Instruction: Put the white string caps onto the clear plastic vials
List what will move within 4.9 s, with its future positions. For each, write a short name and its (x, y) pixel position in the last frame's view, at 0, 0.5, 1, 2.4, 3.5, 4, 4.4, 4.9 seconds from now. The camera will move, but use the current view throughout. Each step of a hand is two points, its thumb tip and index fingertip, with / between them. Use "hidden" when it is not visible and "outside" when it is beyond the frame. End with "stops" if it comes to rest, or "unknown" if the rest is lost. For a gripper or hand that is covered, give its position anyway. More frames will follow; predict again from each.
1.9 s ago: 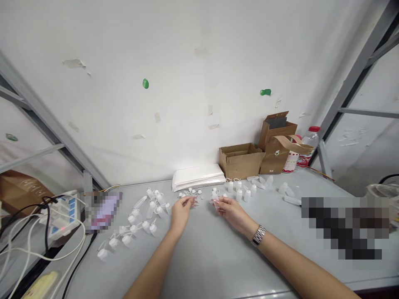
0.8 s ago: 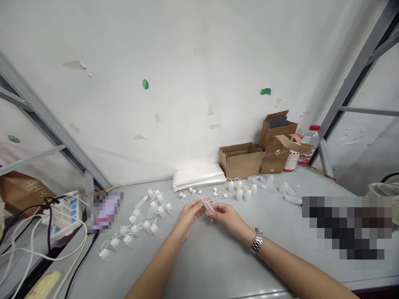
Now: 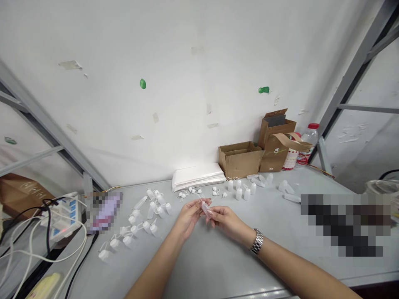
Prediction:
clear plastic vial: (206, 209) (208, 209) (207, 207) (208, 206) (209, 205) (212, 204) stops
white string cap: (182, 195) (182, 195) (182, 195) (182, 195) (182, 195) (188, 198) (192, 200) (196, 196)
left hand: (202, 200)/(207, 201) (204, 201)/(209, 200) (204, 200)/(208, 200) (205, 200)/(211, 199) (202, 199)/(205, 197) (186, 201)/(192, 195) (192, 200)/(193, 197) (200, 197)/(197, 195)
right hand: (209, 212)/(207, 220) (207, 212)/(211, 215) (209, 208)/(207, 214) (210, 208)/(209, 216) (211, 206)/(208, 213) (213, 203)/(209, 208) (212, 203)/(208, 208) (213, 205)/(210, 205)

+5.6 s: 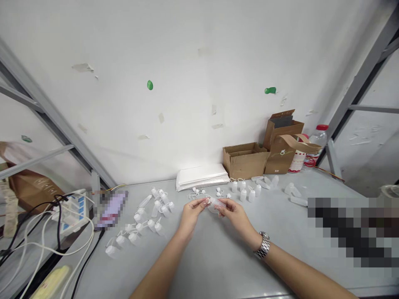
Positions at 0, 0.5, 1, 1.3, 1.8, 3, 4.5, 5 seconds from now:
right hand: (216, 206)/(215, 202) (216, 210)/(214, 202) (217, 203)/(217, 214) (218, 209)/(215, 205) (217, 207)/(216, 205) (214, 207)/(217, 210) (214, 210)/(215, 210) (214, 209)/(215, 207)

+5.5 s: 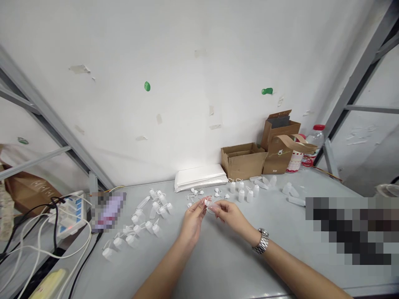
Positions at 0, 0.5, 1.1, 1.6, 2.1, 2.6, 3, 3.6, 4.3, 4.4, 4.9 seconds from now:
left hand: (205, 201)/(208, 199) (209, 205)/(207, 197) (211, 207)/(210, 199) (212, 207)/(209, 198) (212, 208)/(209, 200) (212, 207)/(209, 201) (212, 207)/(210, 201) (199, 198)/(201, 197) (206, 203)/(206, 201) stops
right hand: (211, 206)/(214, 213) (218, 199)/(215, 208) (216, 201)/(215, 209) (216, 202)/(214, 207) (217, 201)/(216, 211) (217, 201)/(216, 211) (218, 201)/(217, 215) (215, 202)/(215, 211) (213, 210)/(213, 211) (215, 204)/(215, 217) (216, 201)/(214, 217)

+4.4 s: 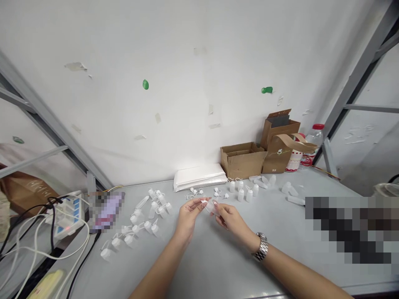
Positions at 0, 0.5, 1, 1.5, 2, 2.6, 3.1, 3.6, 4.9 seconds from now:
left hand: (206, 203)/(206, 200) (206, 203)/(206, 199) (205, 201)/(206, 199) (204, 201)/(204, 199) (206, 205)/(206, 205) (202, 200)/(203, 201) (193, 196)/(191, 194) (196, 198)/(195, 195) (196, 199)/(194, 196)
right hand: (214, 203)/(214, 217) (216, 201)/(213, 217) (217, 199)/(214, 221) (214, 204)/(211, 212) (214, 204)/(213, 213) (218, 199)/(221, 202) (215, 207)/(216, 208) (214, 210)/(215, 209) (213, 214)/(214, 215)

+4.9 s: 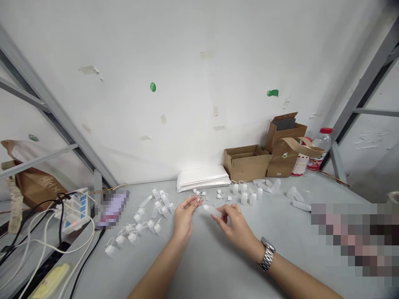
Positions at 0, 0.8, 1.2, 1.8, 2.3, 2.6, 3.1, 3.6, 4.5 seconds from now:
clear plastic vial: (213, 211) (214, 211) (214, 211) (213, 207) (213, 208) (213, 206) (211, 203) (235, 201) (235, 200)
white string cap: (206, 207) (207, 207) (207, 207) (207, 203) (206, 203) (208, 202) (210, 196) (237, 197) (236, 196)
left hand: (199, 200)/(197, 197) (200, 200)/(198, 197) (201, 201)/(199, 197) (201, 200)/(202, 199) (202, 201)/(203, 199) (207, 202)/(209, 198) (215, 198)/(213, 192) (242, 202)/(237, 194) (241, 202)/(232, 187)
right hand: (215, 216)/(217, 217) (216, 214)/(218, 216) (217, 215)/(218, 217) (216, 211)/(218, 211) (215, 214)/(217, 213) (216, 210)/(216, 213) (225, 217)/(219, 209) (272, 233)/(261, 225) (384, 238)/(391, 220)

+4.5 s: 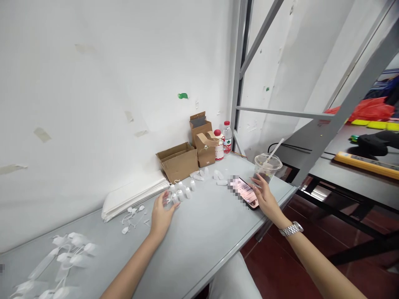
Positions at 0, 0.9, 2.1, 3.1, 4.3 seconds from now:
left hand: (177, 201)/(168, 190) (158, 223)/(153, 215) (134, 237)/(146, 222) (145, 225)/(149, 220) (146, 224)/(149, 223)
right hand: (254, 187)/(257, 174) (252, 184)/(255, 171) (217, 192)/(214, 190) (220, 200)/(220, 185) (248, 182)/(251, 172)

